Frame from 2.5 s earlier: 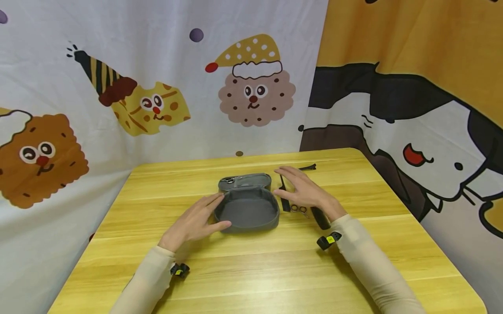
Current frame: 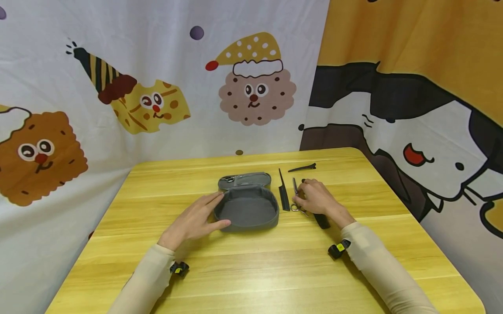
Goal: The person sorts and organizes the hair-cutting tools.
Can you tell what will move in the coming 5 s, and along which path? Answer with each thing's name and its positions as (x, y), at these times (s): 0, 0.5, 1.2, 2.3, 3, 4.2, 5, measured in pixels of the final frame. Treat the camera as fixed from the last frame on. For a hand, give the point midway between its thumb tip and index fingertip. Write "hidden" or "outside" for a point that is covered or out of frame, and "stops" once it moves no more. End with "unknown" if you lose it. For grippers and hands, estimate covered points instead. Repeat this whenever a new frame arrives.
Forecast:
silver hair-cutting scissors: (297, 197) (298, 195) (301, 197) (303, 198) (303, 198) (298, 187) (285, 180)
right hand: (297, 199) (299, 200) (304, 201) (305, 201) (305, 201) (303, 193) (292, 187)

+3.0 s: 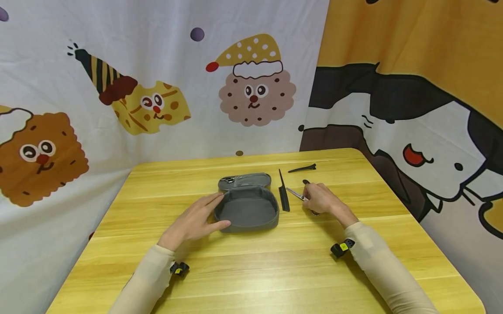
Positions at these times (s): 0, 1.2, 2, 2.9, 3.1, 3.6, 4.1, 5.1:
silver hair-cutting scissors: (303, 199) (298, 187) (285, 181) (279, 179) (279, 180) (277, 184) (274, 189) (274, 190)
right hand: (305, 201) (303, 193) (292, 187) (284, 184) (285, 186) (283, 190) (281, 194) (279, 194)

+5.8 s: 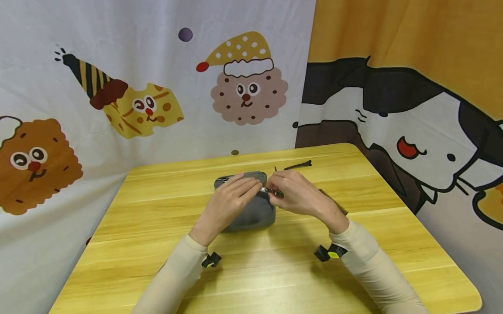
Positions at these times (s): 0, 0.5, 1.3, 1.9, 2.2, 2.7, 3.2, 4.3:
silver hair-cutting scissors: (265, 189) (264, 191) (263, 190) (262, 191) (261, 190) (261, 189) (262, 188) (263, 174)
left hand: (257, 189) (256, 188) (255, 189) (255, 189) (254, 188) (254, 187) (252, 186) (238, 174)
right hand: (271, 194) (270, 196) (270, 194) (269, 194) (269, 194) (267, 193) (261, 186) (274, 163)

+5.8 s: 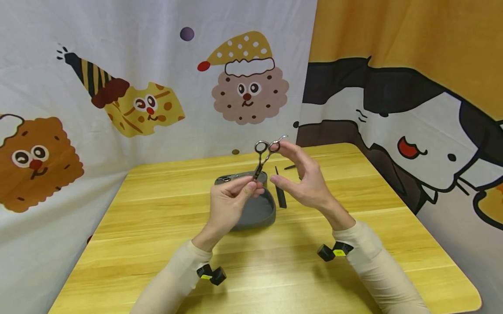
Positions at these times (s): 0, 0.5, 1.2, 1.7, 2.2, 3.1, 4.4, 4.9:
silver hair-cutting scissors: (261, 163) (263, 163) (264, 166) (266, 168) (267, 168) stops
left hand: (258, 181) (260, 182) (261, 183) (264, 185) (265, 186) (266, 187) (245, 167) (233, 161)
right hand: (274, 161) (271, 160) (267, 168) (269, 170) (268, 173) stops

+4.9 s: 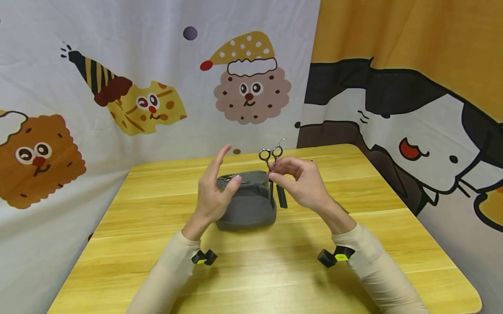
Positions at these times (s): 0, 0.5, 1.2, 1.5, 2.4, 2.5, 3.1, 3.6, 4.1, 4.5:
silver hair-cutting scissors: (271, 171) (271, 176) (270, 185) (269, 189) (266, 194) (266, 194) (265, 195) (263, 194) (262, 193) (259, 191)
left hand: (235, 160) (238, 165) (252, 177) (260, 184) (265, 190) (265, 191) (263, 193) (262, 193) (259, 192) (255, 190)
right hand: (272, 175) (272, 179) (273, 188) (272, 193) (271, 198) (271, 198) (271, 198) (270, 198) (268, 198) (266, 190)

